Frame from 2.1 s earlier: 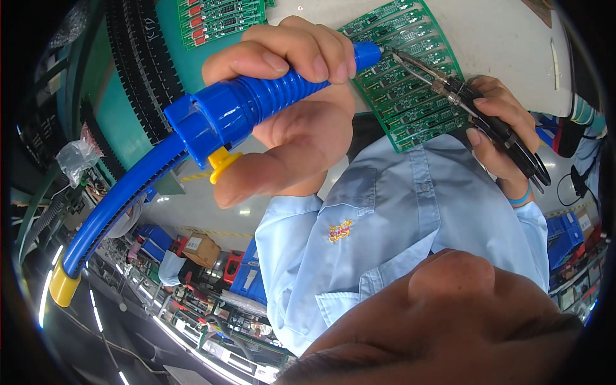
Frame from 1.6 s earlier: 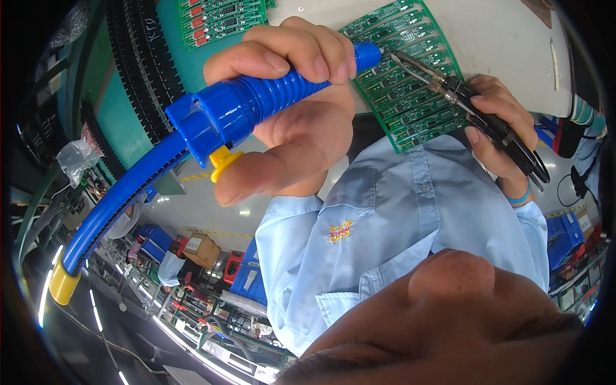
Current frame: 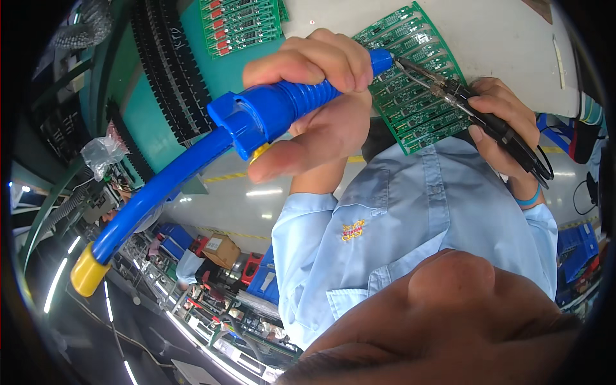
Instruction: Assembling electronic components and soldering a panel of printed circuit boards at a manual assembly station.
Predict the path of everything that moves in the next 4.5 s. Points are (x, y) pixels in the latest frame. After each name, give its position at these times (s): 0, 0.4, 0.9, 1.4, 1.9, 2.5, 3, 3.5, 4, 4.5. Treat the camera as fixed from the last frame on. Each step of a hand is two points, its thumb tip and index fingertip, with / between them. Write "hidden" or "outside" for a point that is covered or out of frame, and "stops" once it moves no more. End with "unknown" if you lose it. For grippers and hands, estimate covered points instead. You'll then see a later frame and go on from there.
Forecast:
blue desoldering pump with yellow cap: (248, 117) (186, 159) (284, 98) (315, 51) (303, 62) stops
black soldering iron: (478, 114) (494, 93) (474, 104) (524, 125) (529, 120) (502, 55) (497, 54) (491, 53) (490, 57) (487, 62)
green circuit board panel: (412, 81) (412, 81) (412, 81) (451, 95) (424, 93) (160, 88) (169, 102) stops
green circuit board panel: (241, 21) (241, 21) (241, 21) (241, 21) (241, 21) (241, 21) (241, 21) (241, 21) (235, 26) (227, 8)
black slotted circuit board rack: (171, 65) (171, 65) (171, 65) (171, 65) (171, 65) (171, 65) (171, 65) (167, 121) (163, 76) (163, 76)
left hand: (244, 198)/(321, 78) (197, 172)/(214, 121) (300, 116)/(273, 106) (323, 80)/(298, 67) (391, 121)/(381, 94) (160, 105)/(170, 99) (212, 103)/(187, 110) (216, 118)/(185, 129) (214, 33)/(192, 36) (198, 8)/(193, 9)
right hand: (474, 131)/(471, 102) (485, 114)/(491, 82) (459, 129)/(467, 108) (488, 144)/(518, 139) (475, 136)/(524, 132) (459, 80)/(500, 50) unknown

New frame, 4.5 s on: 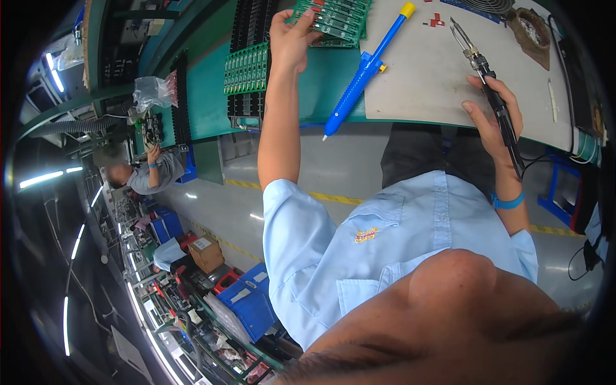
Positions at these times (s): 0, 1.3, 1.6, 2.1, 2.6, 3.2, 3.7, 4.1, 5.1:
blue desoldering pump with yellow cap: (370, 65) (373, 65) (391, 120) (436, 182) (404, 148) (406, 63) (436, 45) (437, 43) (441, 42)
black soldering iron: (490, 89) (509, 125) (547, 133) (454, 158) (531, 128) (525, 130) (508, 149) stops
green circuit board panel: (332, 15) (459, 93) (466, 90) stops
left hand: (310, 8)/(302, 8) (371, 91)/(351, 69) (385, 132)/(373, 115) (424, 175)/(423, 168) (406, 156)/(399, 145) (321, 121)/(407, 70) (352, 88)/(443, 51) (355, 90)/(443, 51) (361, 84)/(448, 49)
right hand: (466, 105)/(484, 78) (487, 137)/(509, 112) (525, 155)/(542, 113) (444, 199)/(448, 161) (503, 137)/(521, 106) (509, 142)/(520, 114) (498, 162)/(504, 138) stops

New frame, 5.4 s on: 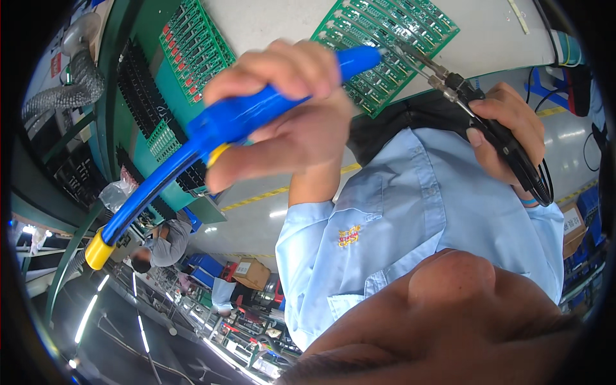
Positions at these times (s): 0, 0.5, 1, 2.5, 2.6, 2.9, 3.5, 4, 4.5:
blue desoldering pump with yellow cap: (223, 125) (378, 164) (409, 169) (261, 98) (261, 99) (258, 96) (270, 106) (218, 123) (243, 94)
black soldering iron: (476, 108) (444, 120) (404, 155) (474, 125) (473, 125) (474, 124) (473, 124) (511, 96) (484, 71)
left hand: (211, 198)/(247, 91) (371, 165)/(365, 163) (410, 166)/(404, 151) (209, 165)/(314, 58) (209, 165)/(313, 59) (207, 163)/(312, 55) (228, 168)/(329, 61) (240, 131)/(219, 119) (280, 92)/(240, 86)
right hand: (469, 131)/(469, 101) (467, 165)/(462, 105) (417, 192)/(408, 159) (473, 138)/(470, 117) (473, 138)/(469, 117) (473, 137)/(470, 117) (473, 138)/(469, 117) (489, 120)/(502, 88) (469, 92)/(474, 60)

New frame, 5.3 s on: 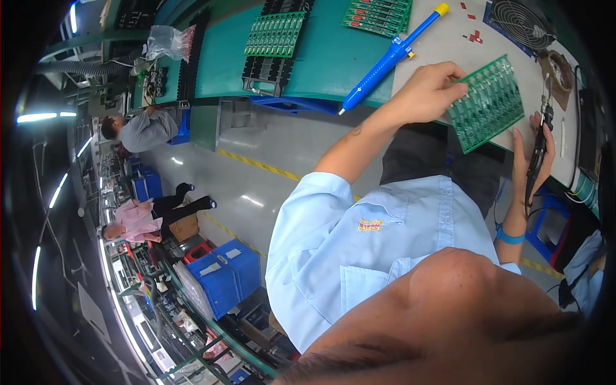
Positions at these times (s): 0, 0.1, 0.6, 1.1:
black soldering iron: (543, 130) (548, 130) (530, 116) (528, 114)
green circuit board panel: (484, 103) (459, 82) (272, 34) (279, 33)
left hand: (457, 92)/(455, 88) (420, 72)/(420, 65) (260, 52)/(261, 56) (276, 54)/(272, 53)
right hand: (519, 132)/(541, 122) (522, 132)/(545, 124) (508, 119)/(527, 103) (506, 120)/(525, 103)

